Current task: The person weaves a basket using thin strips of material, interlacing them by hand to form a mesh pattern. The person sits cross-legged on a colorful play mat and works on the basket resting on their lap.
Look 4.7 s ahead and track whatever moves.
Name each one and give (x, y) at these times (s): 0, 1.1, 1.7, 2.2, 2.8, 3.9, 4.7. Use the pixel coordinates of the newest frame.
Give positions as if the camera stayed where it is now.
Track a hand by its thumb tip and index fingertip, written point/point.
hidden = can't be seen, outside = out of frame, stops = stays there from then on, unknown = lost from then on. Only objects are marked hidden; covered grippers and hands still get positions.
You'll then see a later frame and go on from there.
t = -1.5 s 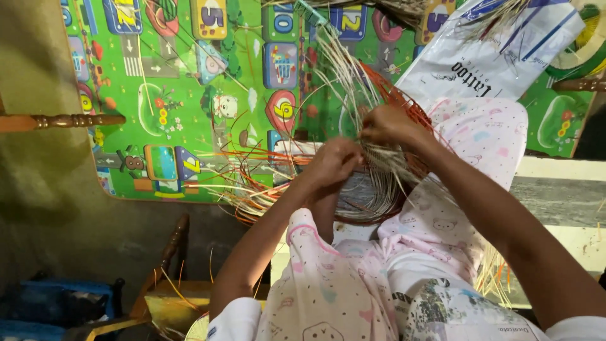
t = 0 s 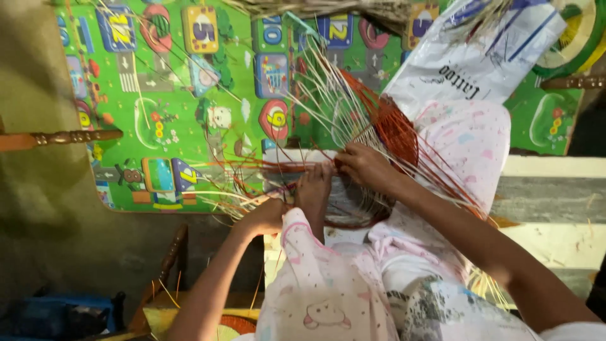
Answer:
left hand: (293, 227)/(288, 229) (339, 153)/(337, 148) (340, 148)/(339, 150) (340, 155)/(343, 148) (343, 150)/(339, 150) (350, 144)/(347, 140) (358, 142)/(351, 126)
right hand: (342, 164)/(339, 160) (350, 170)/(355, 161) (355, 162)/(362, 149) (350, 156)/(360, 152) (345, 155)/(363, 154) (359, 139)/(364, 133) (364, 145)/(368, 140)

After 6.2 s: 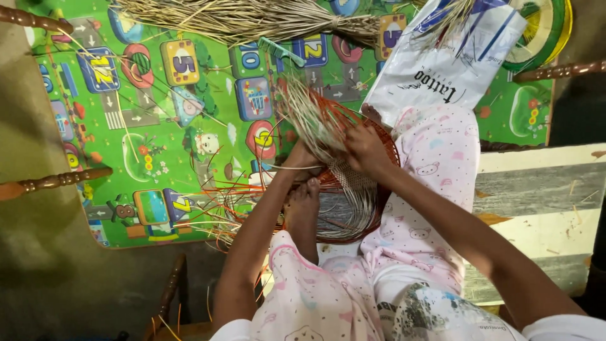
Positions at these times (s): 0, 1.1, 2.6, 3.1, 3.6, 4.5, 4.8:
left hand: (330, 147)/(333, 140) (332, 145)/(337, 140) (332, 143)/(341, 140) (337, 140)/(346, 137) (338, 143)/(348, 140) (340, 131)/(350, 129) (341, 134)/(352, 131)
right hand: (343, 150)/(349, 149) (349, 148)/(352, 140) (350, 140)/(350, 133) (353, 138)/(356, 131) (352, 139)/(357, 131) (360, 145)/(370, 145) (345, 132)/(354, 129)

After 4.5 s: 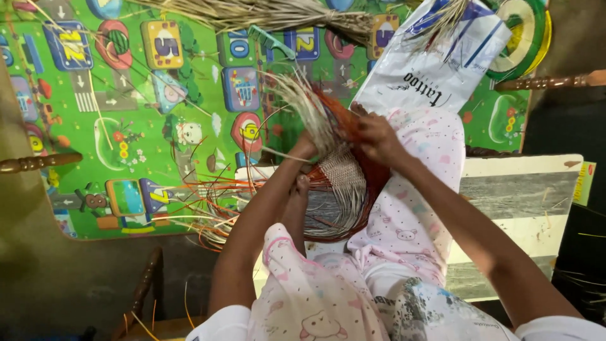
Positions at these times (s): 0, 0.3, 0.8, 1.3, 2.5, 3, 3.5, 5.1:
left hand: (328, 127)/(338, 125) (329, 130)/(340, 128) (333, 125)/(343, 122) (331, 118)/(342, 115) (326, 107)/(342, 107) (328, 107)/(343, 106) (331, 111)/(344, 109) (348, 118)/(353, 115)
right hand: (349, 142)/(359, 143) (336, 128)/(344, 125) (335, 128)/(340, 122) (345, 128)/(349, 121) (349, 136)/(353, 127) (351, 131)/(353, 128) (351, 131)/(355, 123) (359, 124)/(360, 119)

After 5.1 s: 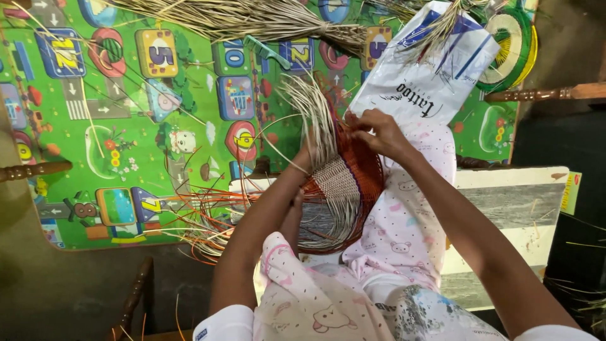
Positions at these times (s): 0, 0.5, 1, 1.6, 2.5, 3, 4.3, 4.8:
left hand: (343, 128)/(347, 125) (337, 127)/(340, 119) (341, 89)/(328, 65) (354, 87)/(354, 83) (345, 108)/(345, 113) (340, 120)/(340, 123) (353, 126)/(344, 126) (353, 120)/(339, 121)
right hand: (353, 135)/(354, 130) (351, 133)/(352, 127) (350, 133)/(355, 93) (392, 163)/(385, 144) (501, 208)/(515, 198) (349, 125)/(347, 130) (357, 122)/(356, 125) (369, 75)/(365, 79)

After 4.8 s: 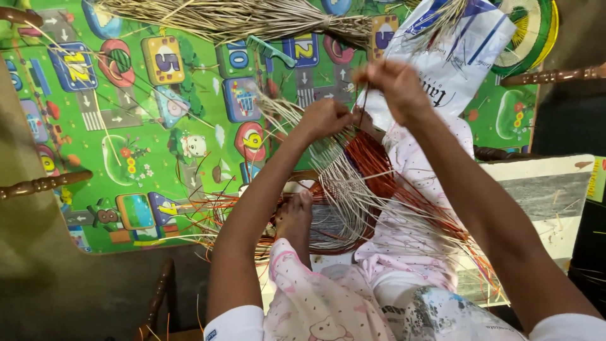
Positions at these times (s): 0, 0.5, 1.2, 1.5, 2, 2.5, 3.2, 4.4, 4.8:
left hand: (356, 122)/(342, 124) (354, 125)/(345, 121) (365, 133)/(359, 121) (323, 167)/(326, 176) (312, 184)/(315, 191) (308, 185)/(309, 195) (267, 247)/(272, 255) (316, 177)/(317, 176) (319, 180)/(318, 172)
right hand: (368, 79)/(365, 84) (360, 104)/(359, 112) (384, 44)/(376, 49) (352, 121)/(355, 118) (339, 150)/(344, 145) (324, 193)/(310, 183) (323, 195)/(308, 188) (384, 72)/(384, 68) (308, 167)/(316, 163)

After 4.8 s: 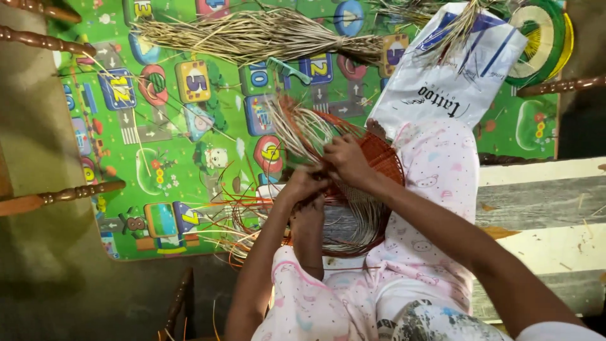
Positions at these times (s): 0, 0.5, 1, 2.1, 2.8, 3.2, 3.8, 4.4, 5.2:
left hand: (332, 181)/(332, 174) (316, 173)/(327, 168) (330, 180)/(323, 174) (338, 176)/(333, 166) (346, 173)/(339, 165) (343, 166)/(339, 160) (343, 168)/(340, 160) (343, 166)/(338, 159) (351, 161)/(341, 151)
right hand: (323, 169)/(330, 164) (333, 172)/(340, 172) (339, 170)/(339, 167) (331, 158)/(335, 153) (342, 169)/(345, 168) (342, 161)/(351, 158) (323, 147)/(332, 145) (339, 152)/(348, 150) (350, 156)/(358, 155)

